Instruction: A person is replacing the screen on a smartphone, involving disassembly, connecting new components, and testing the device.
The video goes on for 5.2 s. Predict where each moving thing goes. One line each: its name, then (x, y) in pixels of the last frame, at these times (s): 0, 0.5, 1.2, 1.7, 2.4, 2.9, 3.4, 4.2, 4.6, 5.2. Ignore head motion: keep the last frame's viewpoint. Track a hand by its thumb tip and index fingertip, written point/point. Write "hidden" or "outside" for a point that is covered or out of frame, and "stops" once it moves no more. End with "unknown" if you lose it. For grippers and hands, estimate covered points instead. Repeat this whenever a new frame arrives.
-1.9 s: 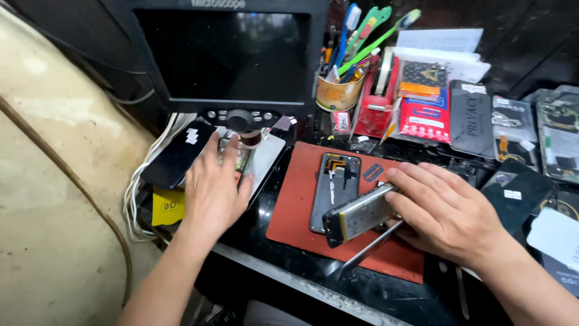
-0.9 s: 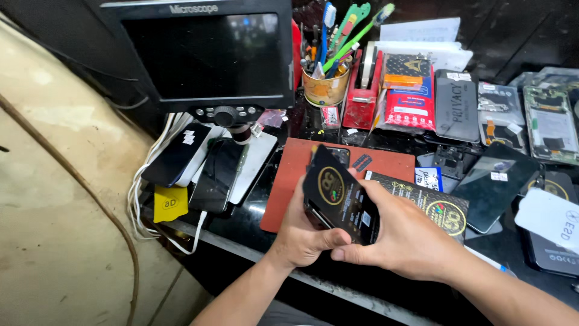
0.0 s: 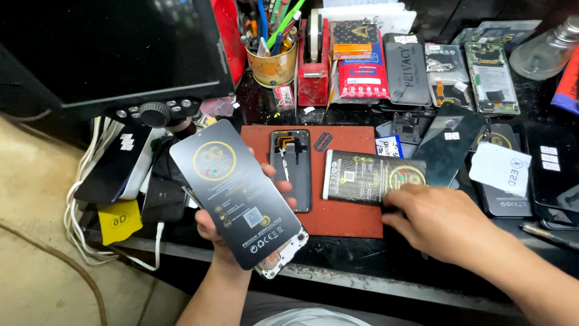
black replacement screen with gold logo: (233, 192) (233, 199) (220, 221) (231, 226) (223, 225) (240, 233) (247, 234) (246, 237) (217, 234) (216, 222)
opened smartphone body: (279, 256) (269, 269) (245, 298) (251, 303) (243, 308) (265, 315) (270, 314) (278, 313) (261, 300) (248, 295)
pointed silver tweezers: hidden (389, 192) (420, 237) (408, 195) (334, 230) (313, 235) (315, 237) (316, 242) (333, 237) (315, 229)
left hand: (202, 218)/(249, 156) (190, 214)/(269, 182) (180, 225)/(247, 208) (191, 225)/(262, 194) (190, 221)/(258, 190) (198, 234)/(275, 241) (203, 239)/(282, 242) (194, 241)/(275, 208) (178, 239)/(250, 197) (181, 226)/(240, 184)
right hand: (386, 219)/(393, 207) (386, 207)/(391, 185) (423, 227)/(414, 242) (424, 200)/(409, 187) (320, 246)/(328, 222) (289, 248)/(283, 251) (291, 251)/(282, 251) (289, 252)/(287, 259) (326, 230)/(290, 246) (296, 242)/(301, 230)

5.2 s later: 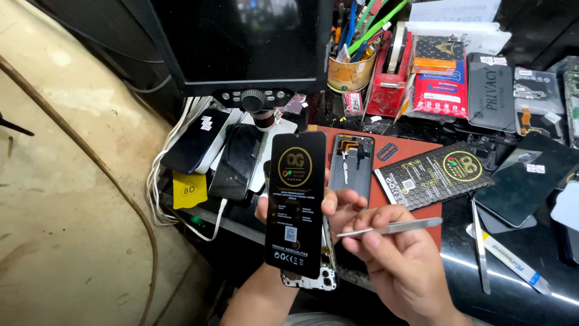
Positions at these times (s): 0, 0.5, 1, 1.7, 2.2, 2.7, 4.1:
opened smartphone body: (317, 276) (319, 276) (318, 278) (318, 283) (318, 285) stops
pointed silver tweezers: (391, 228) (381, 222) (379, 224) (378, 228) stops
left hand: (262, 201)/(324, 173) (266, 202)/(332, 207) (266, 202)/(329, 174) (265, 209)/(330, 200) (263, 208)/(326, 180) stops
right hand: (369, 237)/(376, 227) (364, 229)/(369, 219) (360, 232)/(368, 224) (359, 234)/(366, 224) stops

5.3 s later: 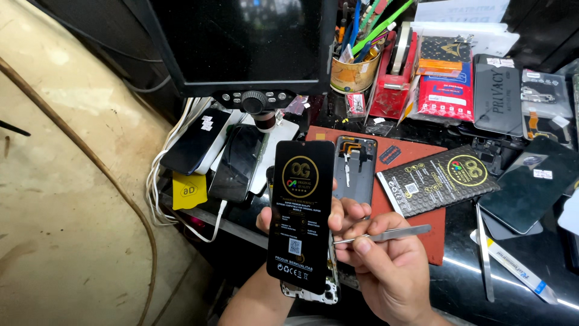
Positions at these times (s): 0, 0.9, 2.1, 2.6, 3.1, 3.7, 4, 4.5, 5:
black replacement screen with gold logo: (299, 216) (302, 214) (302, 214) (303, 212) (293, 207) (295, 208) (301, 217) (319, 248) (374, 271)
opened smartphone body: (322, 294) (319, 294) (319, 294) (323, 290) (313, 285) (311, 288) (342, 284) (341, 264) (341, 247)
pointed silver tweezers: (384, 235) (380, 238) (378, 238) (381, 238) (489, 234) (516, 253) (517, 250) (552, 282) (552, 282)
left hand: (265, 212)/(332, 187) (268, 211)/(339, 221) (267, 210)/(337, 186) (267, 213)/(333, 182) (256, 203)/(327, 178) (259, 200)/(332, 183) (259, 229)/(334, 228) (327, 304)/(308, 202) (356, 265)/(356, 266)
right hand: (361, 243)/(370, 233) (361, 242)/(371, 233) (360, 242)/(370, 236) (364, 244)/(375, 235) (473, 249)/(467, 236) (509, 264)/(523, 252) (520, 257)/(536, 243) (435, 255)/(440, 234) (421, 272)/(380, 239)

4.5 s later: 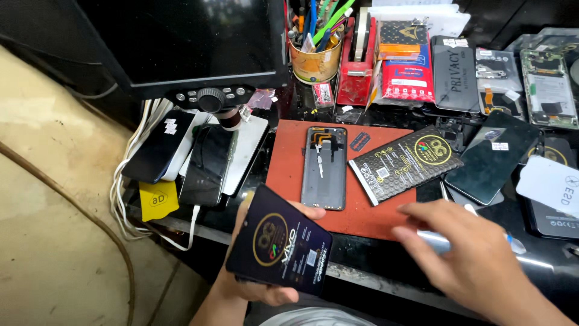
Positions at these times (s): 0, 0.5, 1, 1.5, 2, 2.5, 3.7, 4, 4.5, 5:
black replacement screen with gold logo: (280, 243) (339, 259) (341, 219) (352, 226) (363, 192) (389, 183) (406, 165) (409, 163) (413, 165) (415, 165)
opened smartphone body: (306, 256) (306, 239) (314, 211) (328, 223) (348, 186) (364, 182) (376, 179) (379, 181) (383, 183) (385, 182)
left hand: (292, 298)/(267, 197) (322, 255)/(321, 256) (349, 269)/(354, 269) (323, 267)/(280, 182) (376, 228)/(354, 168) (404, 222)/(359, 149) (418, 214)/(355, 149) (419, 223)/(369, 155) (414, 224)/(371, 157) (419, 219)/(377, 159)
right hand: (399, 235)/(403, 214) (383, 254)/(347, 226) (354, 290)/(325, 227) (346, 294)/(349, 204) (363, 255)/(362, 182) (409, 199)/(401, 189) (408, 192)/(401, 196) (409, 194)/(403, 195) (411, 194)/(405, 201) (413, 193)/(407, 199)

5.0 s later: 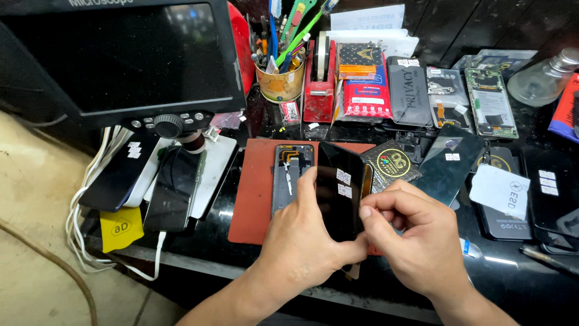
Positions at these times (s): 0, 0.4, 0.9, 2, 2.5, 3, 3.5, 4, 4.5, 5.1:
black replacement screen with gold logo: (366, 181) (367, 183) (360, 199) (357, 203) (366, 214) (365, 214) (366, 213) (367, 213) (367, 215) (362, 179)
opened smartphone body: (340, 199) (341, 200) (338, 199) (344, 193) (348, 214) (345, 213) (345, 213) (346, 214) (346, 215) (339, 172)
long slim metal tweezers: hidden hidden hidden (418, 228) (399, 221) (401, 223) (402, 227) (403, 226) (400, 228) (423, 147)
left hand: (371, 235)/(333, 176) (371, 241)/(334, 176) (372, 238)/(336, 177) (361, 218)/(342, 165) (366, 248)/(354, 184) (365, 247)/(351, 187) (366, 248)/(352, 187) (368, 251)/(353, 187) (366, 251)/(352, 187) (375, 207)/(330, 145)
right hand: (366, 209)/(362, 215) (367, 208)/(363, 214) (372, 209)/(359, 205) (432, 257)/(425, 236) (439, 234)/(411, 220) (425, 237)/(402, 217) (433, 247)/(402, 224) (423, 240)/(402, 219) (423, 245)/(402, 226) (426, 187)/(409, 187)

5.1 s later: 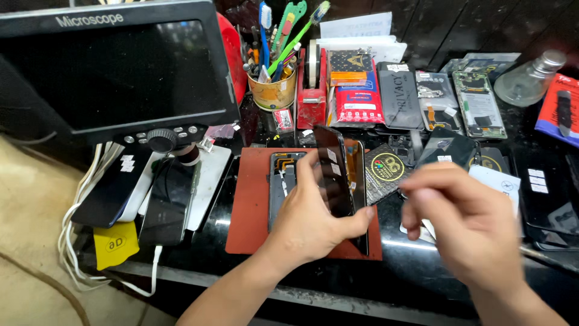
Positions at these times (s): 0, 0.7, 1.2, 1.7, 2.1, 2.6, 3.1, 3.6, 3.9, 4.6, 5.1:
black replacement screen with gold logo: (357, 186) (364, 172) (365, 170) (356, 186) (357, 193) (354, 189) (354, 189) (353, 189) (354, 188) (333, 174) (318, 164)
opened smartphone body: (335, 179) (340, 181) (339, 181) (333, 183) (336, 187) (334, 189) (334, 190) (333, 190) (334, 188) (334, 178) (294, 166)
long slim metal tweezers: (416, 154) hidden hidden (397, 219) (478, 186) (431, 207) (425, 212) (426, 214) (426, 217) (417, 145) (363, 166)
left hand: (372, 214)/(324, 152) (371, 215)/(324, 154) (372, 215)/(323, 156) (366, 214)/(325, 160) (368, 218)/(335, 163) (368, 220)/(337, 166) (364, 219)/(335, 166) (365, 218)/(331, 166) (364, 220)/(329, 165) (355, 214)/(318, 161) (330, 194)/(284, 143)
right hand: (421, 192)/(404, 192) (366, 192)/(361, 194) (366, 195)/(361, 194) (405, 189)/(380, 174) (452, 188)/(428, 161) (380, 209)/(384, 203) (374, 211)/(378, 208) (372, 211)/(378, 206) (373, 211)/(377, 207) (410, 168)/(406, 162) (376, 179)/(373, 165)

